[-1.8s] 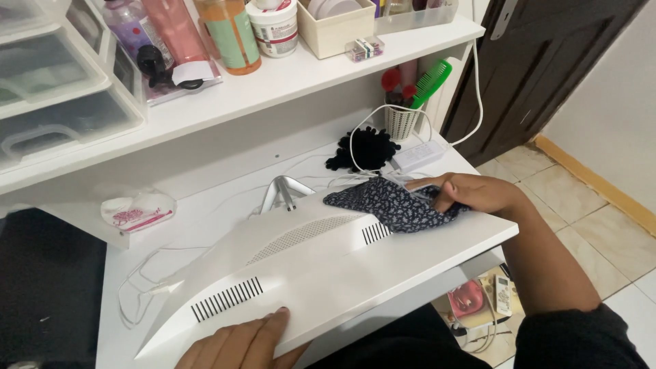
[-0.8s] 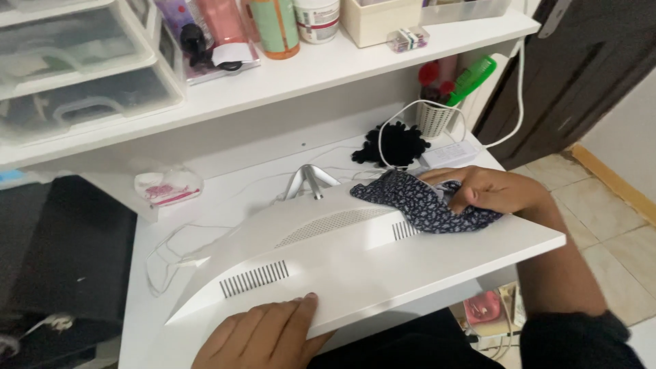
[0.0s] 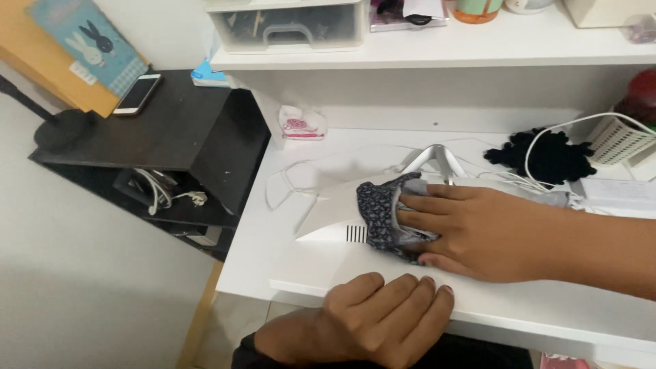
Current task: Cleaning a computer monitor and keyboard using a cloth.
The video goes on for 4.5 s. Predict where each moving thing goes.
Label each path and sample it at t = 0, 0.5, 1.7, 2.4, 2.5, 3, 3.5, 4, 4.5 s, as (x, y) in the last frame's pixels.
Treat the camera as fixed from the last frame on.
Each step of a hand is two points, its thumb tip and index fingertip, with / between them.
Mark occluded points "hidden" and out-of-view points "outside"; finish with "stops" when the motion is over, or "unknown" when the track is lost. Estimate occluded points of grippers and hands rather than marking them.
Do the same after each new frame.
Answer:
white computer monitor: (472, 246) (492, 247) (544, 137) (510, 107) (499, 108) (493, 108) (493, 108) (493, 108) (477, 111)
dark floral cloth: (395, 217) (352, 232) (611, 191) (642, 125) outside (420, 138) (460, 171) outside (498, 93)
left hand: (447, 293)/(443, 290) (480, 359)/(490, 331) (492, 114)/(461, 88) (438, 84)/(411, 37) (400, 97)/(359, 58) (391, 157)/(357, 116) (445, 157)/(439, 125) (415, 134)/(420, 110) (340, 146)/(322, 115)
right hand: (424, 263)/(420, 243) (367, 264)/(334, 269) outside (609, 122)/(651, 116) (585, 109)/(627, 93) (412, 170)/(402, 157) (469, 155)/(498, 116) (624, 116)/outside (482, 113)/(490, 98)

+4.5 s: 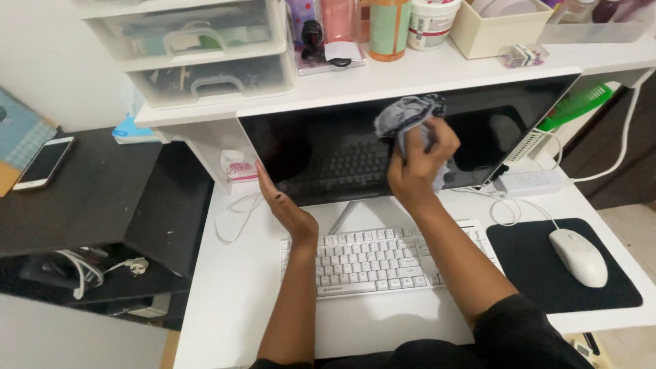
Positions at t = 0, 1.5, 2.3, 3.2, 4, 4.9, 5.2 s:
dark floral cloth: (410, 123) (316, 203) (489, 186) (467, 132) (438, 145) (470, 126) (416, 157)
left hand: (279, 192)/(257, 164) (250, 214)/(261, 177) (365, 200)/(323, 173) stops
right hand: (401, 141)/(405, 128) (321, 209)/(318, 209) (500, 187)/(493, 177) (466, 139)/(456, 126) (437, 159)/(425, 145) (462, 143)/(450, 126) (420, 168)/(407, 156)

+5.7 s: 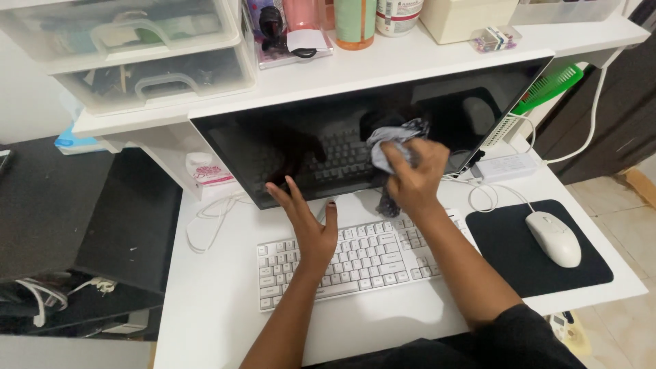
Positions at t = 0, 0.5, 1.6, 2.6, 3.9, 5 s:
dark floral cloth: (395, 146) (400, 141) (348, 159) (361, 138) (400, 116) (367, 141)
right hand: (394, 161)/(380, 148) (398, 156)/(385, 140) (355, 165)/(339, 160) (364, 154)/(347, 138) (404, 122)/(387, 119) (366, 155)/(358, 147)

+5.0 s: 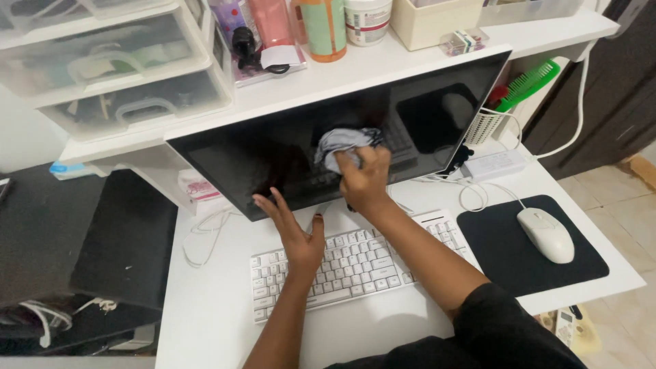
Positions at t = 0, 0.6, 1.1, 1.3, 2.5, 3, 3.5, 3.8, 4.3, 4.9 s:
white computer monitor: (343, 141) (355, 134) (364, 132) (365, 130) (373, 132) (359, 131) (337, 141) (335, 141) (340, 142) (349, 136)
dark floral cloth: (346, 148) (330, 133) (246, 204) (258, 211) (215, 154) (294, 144) (455, 132) (412, 171) (450, 145) (397, 170)
left hand: (315, 215)/(273, 189) (250, 230)/(231, 224) (229, 235)/(226, 222) (227, 236)/(223, 220) (239, 227)/(243, 207) (257, 209)/(246, 208) (321, 216)/(272, 199) (323, 218)/(275, 197) (324, 217)/(273, 197) (299, 210)/(262, 198)
right hand: (347, 161)/(338, 154) (331, 148)/(318, 146) (250, 210)/(250, 211) (262, 221)/(268, 222) (216, 161)/(206, 154) (297, 151)/(285, 139) (445, 136)/(458, 120) (411, 178)/(412, 168) (449, 150)/(458, 134) (403, 166)/(392, 164)

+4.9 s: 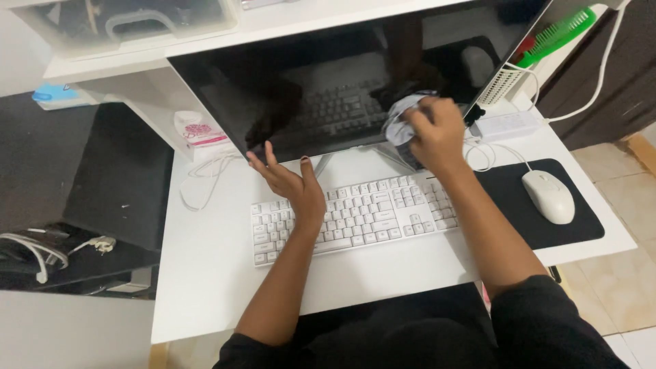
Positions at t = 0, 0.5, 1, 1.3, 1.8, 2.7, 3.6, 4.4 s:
white computer monitor: (361, 84) (354, 86) (340, 84) (336, 88) (341, 88) (355, 89) stops
dark floral cloth: (408, 123) (396, 159) (379, 158) (355, 166) (351, 173) (359, 175) (346, 190) (352, 207)
white keyboard: (361, 216) (361, 216) (361, 216) (361, 216) (361, 216) (361, 218) (372, 227) (375, 231)
left hand: (304, 157)/(267, 141) (279, 154)/(239, 144) (279, 153)/(239, 143) (278, 153)/(237, 143) (306, 179)/(266, 152) (365, 251)/(344, 206) (369, 259)/(355, 216) (369, 259)/(359, 226)
right hand: (415, 119)/(404, 116) (394, 173)/(375, 153) (338, 171)/(339, 164) (318, 190)/(305, 180) (329, 190)/(318, 184) (354, 177)/(363, 179) (339, 206)/(344, 196) (351, 225)/(352, 210)

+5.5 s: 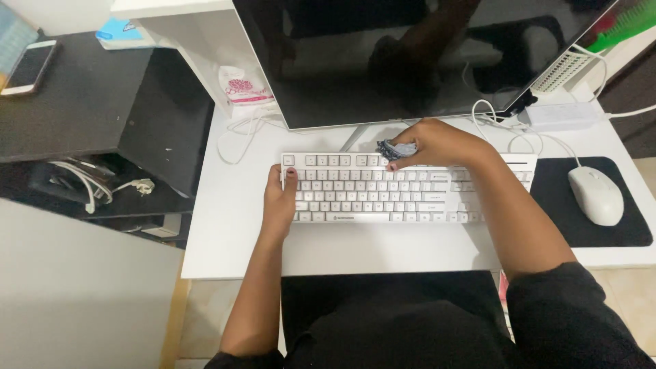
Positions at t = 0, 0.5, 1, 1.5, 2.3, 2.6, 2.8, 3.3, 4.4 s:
dark floral cloth: (398, 150) (473, 139) (350, 212) (433, 180) (359, 199) (441, 171) (447, 170) (446, 168) (433, 199)
white keyboard: (406, 188) (402, 176) (424, 125) (411, 122) (407, 118) (407, 125) (413, 128) (417, 134) (413, 144)
left hand: (291, 166)/(296, 168) (277, 153)/(291, 154) (272, 127)/(290, 132) (263, 116)/(278, 120) (278, 110)/(291, 113) (288, 121)/(299, 127) (293, 126)/(305, 130) (303, 130)/(310, 127) (302, 143)/(303, 138)
right hand: (397, 170)/(392, 155) (451, 170)/(463, 125) (341, 218)/(325, 214) (419, 182)/(412, 173) (358, 203)/(342, 187) (434, 171)/(432, 156) (451, 171)/(447, 160) (450, 170)/(450, 158) (426, 203)/(415, 184)

